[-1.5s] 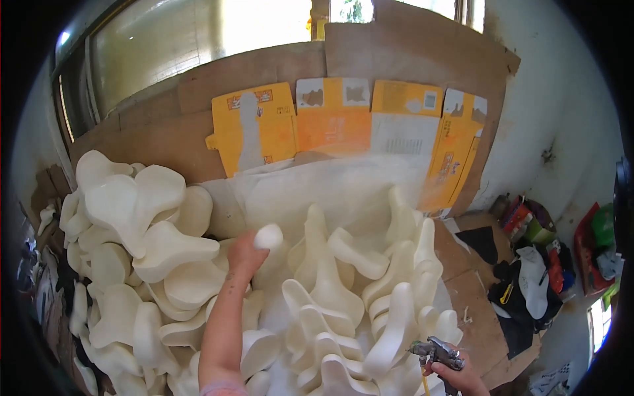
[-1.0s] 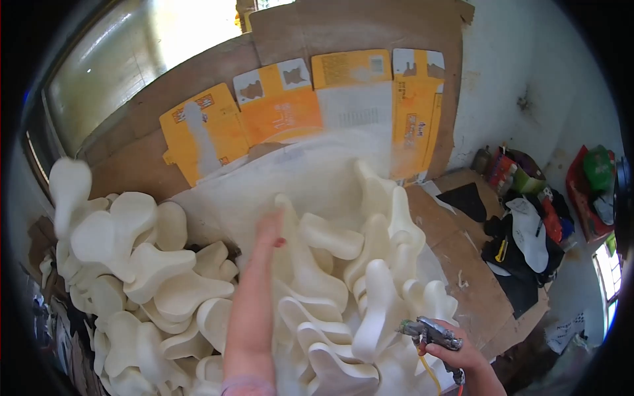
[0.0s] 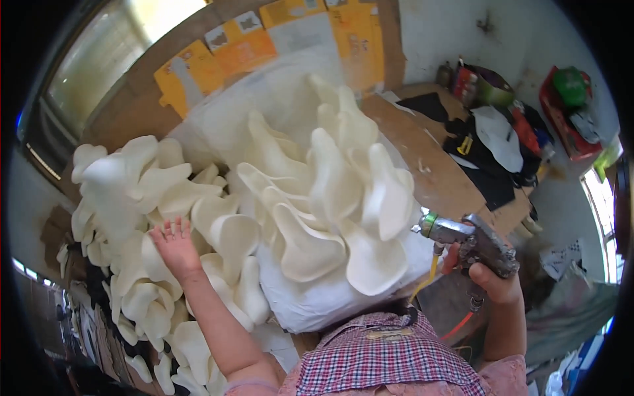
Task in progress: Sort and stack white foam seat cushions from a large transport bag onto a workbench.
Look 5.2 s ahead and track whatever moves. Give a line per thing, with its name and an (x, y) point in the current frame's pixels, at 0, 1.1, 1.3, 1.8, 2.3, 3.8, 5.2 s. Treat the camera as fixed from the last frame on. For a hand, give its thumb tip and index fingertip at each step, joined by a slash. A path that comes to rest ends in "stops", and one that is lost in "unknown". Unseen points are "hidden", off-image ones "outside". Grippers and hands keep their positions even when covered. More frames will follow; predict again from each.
metal spray gun: (468, 241) (532, 254) (522, 236) (540, 239) (503, 241) (505, 261) (429, 266)
white foam seat cushion: (388, 196) (343, 202) (302, 209) hidden hidden hidden hidden
white foam seat cushion: hidden (437, 185) (437, 185) (413, 187) (176, 66) hidden hidden
white foam seat cushion: (373, 262) (373, 262) (373, 262) (373, 262) (373, 262) (373, 257) (84, 224)
left hand: (155, 228)/(160, 222) (330, 237)/(317, 214) (301, 254)/(289, 233) (365, 215)/(361, 207) (290, 192)/(263, 179) (364, 277)/(343, 265) (136, 202)/(141, 194)
right hand: (475, 274)/(464, 222) (535, 269)/(528, 239) (522, 255)/(516, 227) (540, 257)/(533, 229) (506, 258)/(495, 230) (506, 279)/(496, 256) (426, 288)/(425, 254)

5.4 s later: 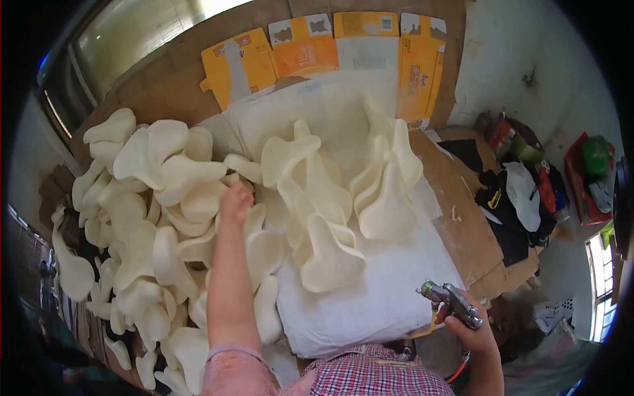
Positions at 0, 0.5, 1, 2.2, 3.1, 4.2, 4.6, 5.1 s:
metal spray gun: (452, 303) (406, 254) (429, 305) (435, 329) (427, 300) (419, 251) (413, 249) (399, 224)
white foam seat cushion: (337, 232) (337, 232) (337, 232) (324, 239) hidden hidden hidden hidden
white foam seat cushion: hidden (301, 202) (301, 202) (301, 202) (274, 194) hidden hidden hidden
white foam seat cushion: (328, 194) (328, 194) (328, 194) (328, 194) (328, 194) (106, 101) hidden hidden
white foam seat cushion: hidden hidden (302, 152) (302, 152) (302, 152) (302, 152) (306, 170) (266, 115)
left hand: (240, 184)/(238, 184) (264, 175)/(267, 175) (276, 260)/(276, 245) (304, 251)/(295, 239) (259, 215)/(255, 209) (130, 145)/(132, 141) (296, 187)/(288, 179) (246, 148)/(238, 142)
right hand: (446, 322)/(447, 292) (402, 267)/(405, 248) (426, 328)/(426, 296) (425, 350)/(432, 318) (420, 319)/(426, 290) (408, 268)/(415, 240) (403, 266)/(408, 240) (392, 239)/(395, 214)

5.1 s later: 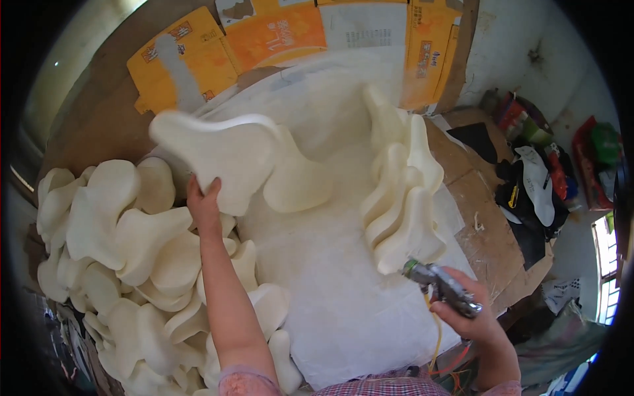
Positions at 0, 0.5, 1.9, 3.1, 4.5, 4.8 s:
metal spray gun: (443, 287) (428, 294) (414, 319) (533, 329) (523, 308) (555, 288)
white foam seat cushion: (298, 181) (301, 193) (44, 163) hidden hidden hidden
white foam seat cushion: (389, 216) (389, 216) hidden (318, 295) hidden hidden
left hand: (215, 179)/(203, 171) (275, 191)/(276, 181) (53, 250)/(57, 229) (288, 299)/(276, 284) (356, 219)/(346, 196) (360, 225)/(353, 203)
right hand: (435, 308)/(437, 272) (423, 313)/(424, 284) (411, 337)/(410, 310) (524, 350)/(530, 323) (519, 325)/(521, 298) (547, 308)/(549, 276)

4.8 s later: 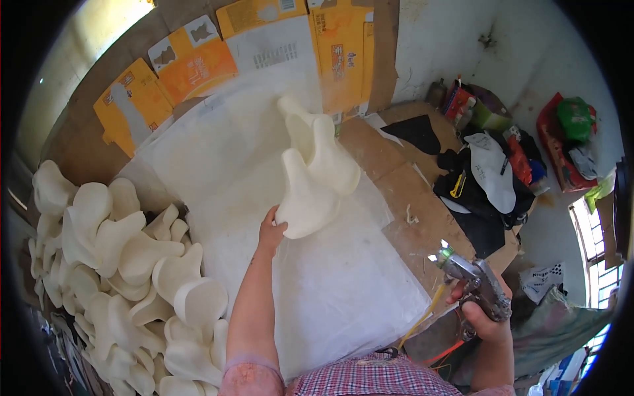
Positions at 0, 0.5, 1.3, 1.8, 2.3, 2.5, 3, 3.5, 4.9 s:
metal spray gun: (475, 283) (474, 285) (502, 263) (479, 244) (471, 234) (462, 220) (425, 231) (458, 203) (420, 235)
white foam seat cushion: (306, 201) (290, 197) hidden hidden hidden hidden hidden hidden hidden
white foam seat cushion: (335, 162) (335, 162) (331, 164) (259, 220) hidden hidden hidden hidden hidden
white foam seat cushion: hidden hidden hidden (329, 149) (348, 149) (315, 161) hidden hidden hidden
left hand: (286, 224)/(281, 205) (269, 219)/(261, 197) (311, 189)/(300, 170) (245, 254)/(238, 229) (302, 190)/(297, 171) (293, 203)/(284, 186) unknown
right hand: (463, 307)/(466, 269) (471, 303)/(470, 276) (501, 283)/(494, 255) (470, 264)/(469, 232) (467, 256)/(465, 226) (462, 245)/(456, 213) (426, 253)/(418, 224) (457, 221)/(455, 192) (420, 248)/(416, 230)

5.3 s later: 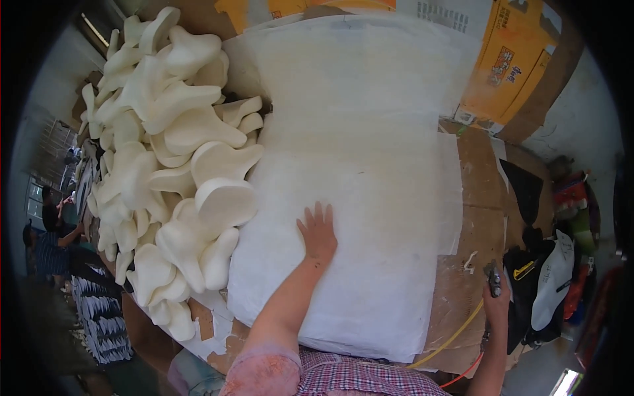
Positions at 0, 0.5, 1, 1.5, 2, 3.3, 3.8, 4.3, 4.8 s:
metal spray gun: (493, 279) (460, 277) hidden hidden hidden hidden hidden hidden (466, 283)
striped woven transport bag: (193, 376) (193, 376) outside outside outside (231, 377) stops
bunch of white foam seat cushions: hidden hidden hidden hidden (206, 383) (214, 370) outside outside (222, 243)
left hand: (324, 229)/(326, 206) (316, 292)/(298, 278) outside outside outside (207, 378)/(212, 376) outside outside (248, 288)/(294, 260)
right hand: (485, 288)/(493, 272) (457, 287)/(473, 264) outside outside (178, 375)/(180, 367) (206, 361)/(209, 356) outside/(243, 393) outside/(189, 389) (273, 224)/(278, 181)

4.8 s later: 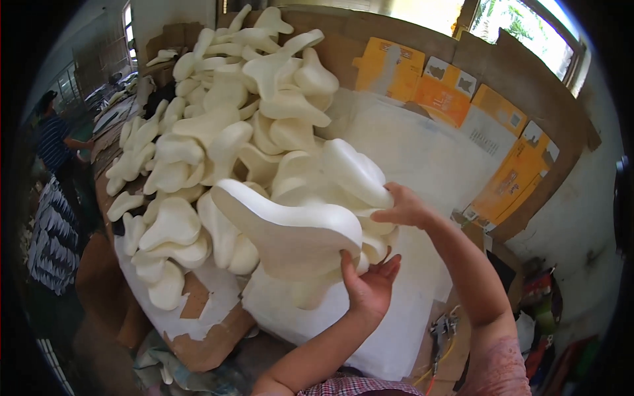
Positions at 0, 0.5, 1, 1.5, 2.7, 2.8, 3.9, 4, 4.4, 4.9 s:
bunch of white foam seat cushions: (317, 218) (377, 186) (377, 209) (379, 217) (362, 216) (363, 214) (369, 226) (363, 231) (366, 219) (366, 219)
left hand: (342, 251)/(376, 245) (390, 207)/(421, 221) (334, 235)/(337, 244) (333, 248)/(334, 241) (347, 165)/(342, 167) (346, 157)/(342, 159) (313, 235)/(303, 224) (317, 249)/(303, 241) (341, 237)/(332, 217) (196, 389)/(195, 387)
right hand: (374, 216)/(377, 195) (416, 156)/(431, 145) (407, 208)/(422, 200) (403, 196)/(403, 192) (439, 203)/(442, 199) (425, 238)/(431, 224) (379, 248)/(387, 233) (374, 253)/(381, 237) (402, 229)/(411, 215) (229, 379)/(220, 373)

